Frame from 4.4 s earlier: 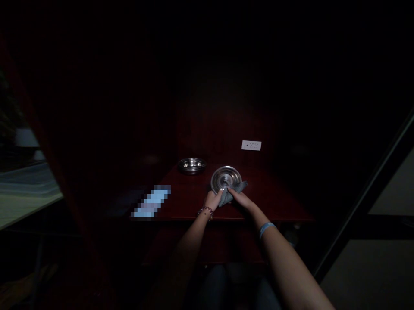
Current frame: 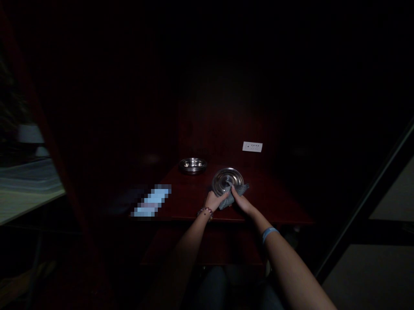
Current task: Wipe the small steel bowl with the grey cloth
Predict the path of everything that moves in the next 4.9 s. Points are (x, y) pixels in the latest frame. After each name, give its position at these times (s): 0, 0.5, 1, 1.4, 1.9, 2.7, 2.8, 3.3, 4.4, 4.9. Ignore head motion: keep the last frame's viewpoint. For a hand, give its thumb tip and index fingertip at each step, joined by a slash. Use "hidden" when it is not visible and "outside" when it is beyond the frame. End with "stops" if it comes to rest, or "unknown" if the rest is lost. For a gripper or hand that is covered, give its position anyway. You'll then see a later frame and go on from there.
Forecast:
right hand: (233, 187)/(226, 198) (232, 187)/(225, 198) (231, 191)/(225, 198) (230, 192)/(226, 199) (229, 194)/(226, 198) (228, 193)/(224, 196) (228, 192)/(224, 196) (228, 195)/(225, 196) (228, 192)/(224, 199) (230, 191)/(225, 196)

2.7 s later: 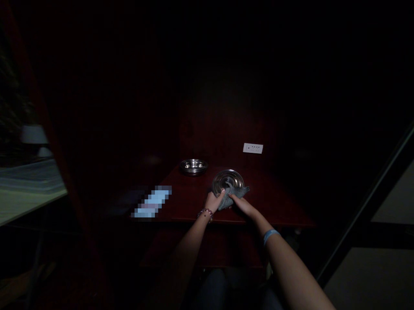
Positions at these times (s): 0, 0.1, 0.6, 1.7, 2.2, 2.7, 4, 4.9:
right hand: (229, 194)/(225, 198) (229, 194)/(225, 197) (229, 197)/(225, 198) (228, 194)/(225, 200) (230, 192)/(225, 197) (228, 195)/(225, 198) (230, 191)/(230, 191) (233, 191)/(233, 193)

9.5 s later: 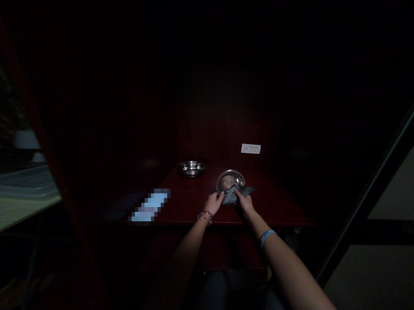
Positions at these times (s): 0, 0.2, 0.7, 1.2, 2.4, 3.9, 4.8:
left hand: (225, 193)/(223, 199) (222, 190)/(223, 196) (220, 189)/(223, 191) (227, 195)/(224, 195) (222, 190)/(222, 189) (218, 187)/(218, 187) (222, 192)/(222, 196)

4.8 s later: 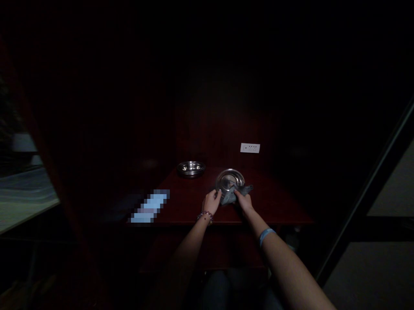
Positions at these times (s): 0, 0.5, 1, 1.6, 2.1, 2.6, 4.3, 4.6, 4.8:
left hand: (221, 191)/(221, 196) (220, 190)/(220, 188) (227, 196)/(225, 198) (223, 193)/(223, 196) (216, 188)/(220, 188) (227, 196)/(223, 198) (225, 195)/(223, 198) (221, 190)/(223, 193) (219, 189)/(221, 191)

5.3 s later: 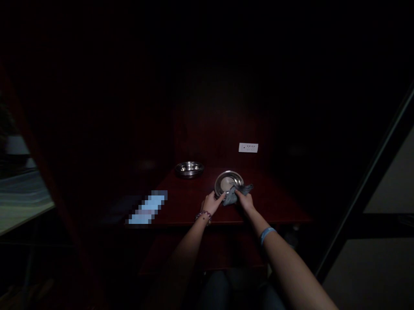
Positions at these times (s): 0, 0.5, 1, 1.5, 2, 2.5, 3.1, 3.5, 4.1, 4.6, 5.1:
left hand: (225, 195)/(222, 195) (222, 194)/(221, 199) (217, 189)/(219, 191) (226, 196)/(222, 201) (223, 195)/(220, 201) stops

